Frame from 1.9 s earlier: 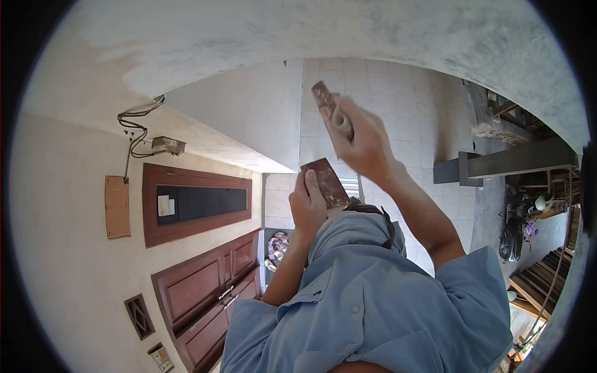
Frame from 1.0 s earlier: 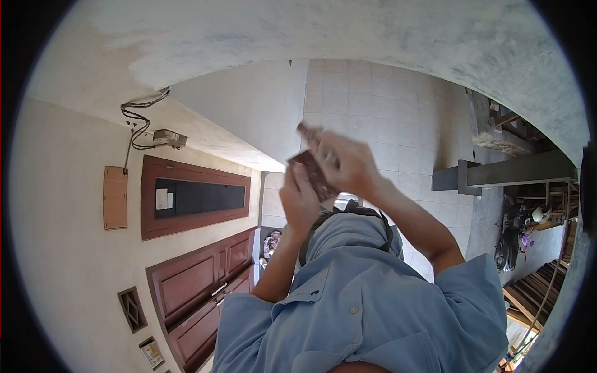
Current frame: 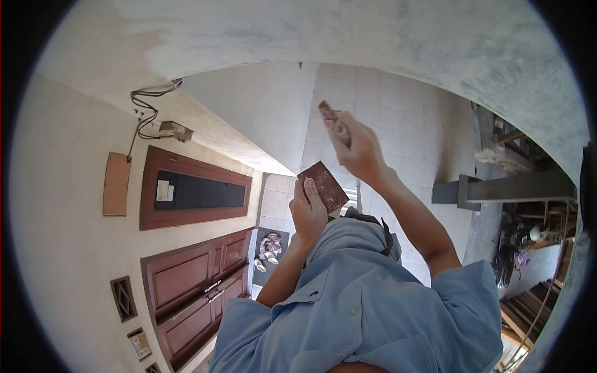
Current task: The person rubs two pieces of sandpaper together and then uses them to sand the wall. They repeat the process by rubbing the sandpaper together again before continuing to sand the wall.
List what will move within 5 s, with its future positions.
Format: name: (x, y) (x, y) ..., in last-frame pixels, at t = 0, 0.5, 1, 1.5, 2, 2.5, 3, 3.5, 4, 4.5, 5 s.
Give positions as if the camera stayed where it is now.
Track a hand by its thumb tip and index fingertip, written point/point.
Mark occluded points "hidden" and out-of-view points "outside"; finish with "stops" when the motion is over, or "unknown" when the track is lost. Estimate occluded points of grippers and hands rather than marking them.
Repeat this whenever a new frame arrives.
flat reddish-brown sandpaper piece: (323, 187) (316, 187) (317, 179) (269, 163) (316, 176) (299, 173) (321, 185) (318, 184) (325, 186) (389, 141) (360, 141)
partly rolled reddish-brown sandpaper piece: (335, 126) (318, 164) (320, 149) (320, 176) (353, 116) (326, 183) (328, 161) (332, 159) (351, 192) (407, 160) (382, 160)
left hand: (308, 179)/(315, 179) (307, 177)/(310, 176) (305, 171)/(308, 170) (245, 162)/(258, 156) (305, 166)/(308, 164) (283, 165)/(290, 163) (308, 172)/(311, 174) (309, 173)/(310, 174) (313, 173)/(316, 170) (337, 229)/(334, 230) (320, 211)/(315, 213)
right hand: (330, 132)/(333, 129) (319, 166)/(317, 160) (315, 151)/(316, 146) (323, 180)/(320, 173) (344, 119)/(344, 110) (327, 180)/(325, 173) (320, 165)/(327, 160) (325, 161)/(327, 150) (338, 192)/(346, 192) (397, 147)/(406, 158) (369, 148)/(378, 154)

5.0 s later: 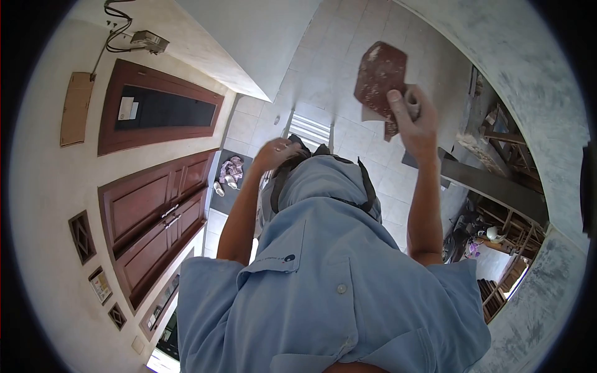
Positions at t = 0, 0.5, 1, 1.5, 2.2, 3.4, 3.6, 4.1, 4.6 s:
flat reddish-brown sandpaper piece: (381, 79) (292, 109) (279, 104) (215, 76) hidden hidden hidden hidden hidden
partly rolled reddish-brown sandpaper piece: (401, 110) (317, 124) (342, 92) hidden hidden hidden hidden hidden hidden
left hand: (299, 146)/(291, 147) (283, 99)/(295, 93) (276, 102)/(271, 94) (201, 75)/(203, 64) unknown
right hand: (391, 91)/(397, 101) (302, 123)/(312, 115) (336, 88)/(342, 86) unknown

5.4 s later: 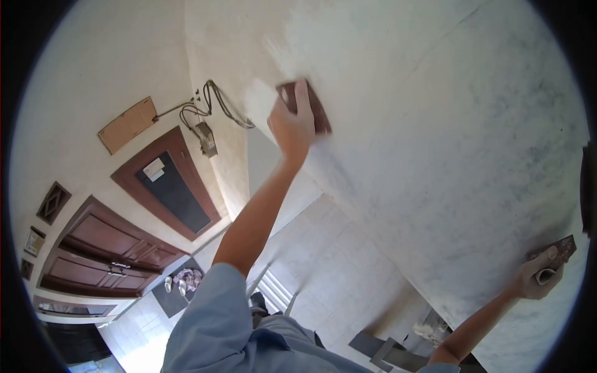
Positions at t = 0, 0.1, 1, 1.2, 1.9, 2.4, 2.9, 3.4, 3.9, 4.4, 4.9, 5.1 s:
flat reddish-brown sandpaper piece: (304, 108) (300, 98) (288, 75) (296, 91) (289, 93) (279, 77) (301, 114) (297, 102) (300, 104) (314, 135) (296, 114) (306, 132)
left hand: (299, 82)/(293, 91) (300, 68)/(292, 78) (285, 56)/(285, 67) (296, 66)/(290, 74) (287, 68)/(283, 78) (277, 60)/(278, 75) (298, 88)/(292, 94) (297, 79)/(293, 92) (302, 82)/(299, 92) (319, 112)/(310, 115) (298, 92)/(294, 104) (308, 106)/(304, 118)

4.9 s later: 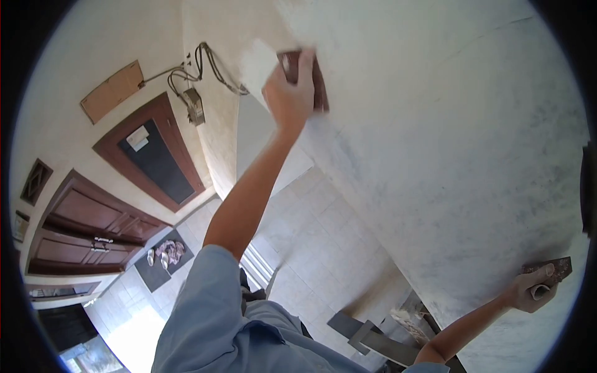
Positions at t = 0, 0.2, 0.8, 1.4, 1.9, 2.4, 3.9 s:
flat reddish-brown sandpaper piece: (304, 80) (314, 101) (280, 40) (277, 44) (278, 45) (290, 67) (289, 82)
left hand: (310, 56)/(302, 69) (321, 73)/(312, 86) (281, 17)/(275, 34) (277, 18)/(269, 34) (278, 20)/(271, 38) (293, 39)/(284, 56) (290, 51)/(282, 55)

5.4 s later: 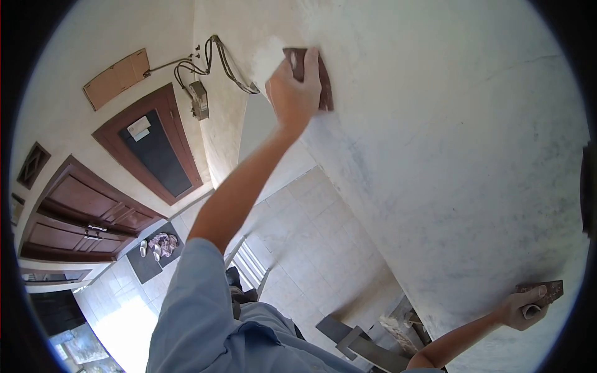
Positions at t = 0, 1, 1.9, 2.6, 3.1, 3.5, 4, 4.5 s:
flat reddish-brown sandpaper piece: (310, 77) (290, 54) (297, 82) (296, 82) (278, 51) (280, 57) (283, 72) (270, 223)
partly rolled reddish-brown sandpaper piece: (538, 297) (537, 296) (537, 297) (536, 295) (529, 298) (522, 304) (519, 300) (530, 305)
left hand: (315, 52)/(303, 60) (294, 29)/(286, 42) (299, 55)/(292, 69) (294, 57)/(289, 67) (278, 26)/(277, 42) (284, 37)/(281, 52) (285, 53)/(277, 64) (270, 211)/(265, 208)
right hand: (544, 285)/(543, 294) (543, 285)/(542, 294) (542, 287)/(541, 293) (540, 284)/(540, 292) (538, 288)/(539, 294) (535, 292)/(535, 301) (531, 288)/(534, 295) (535, 300)/(539, 295)

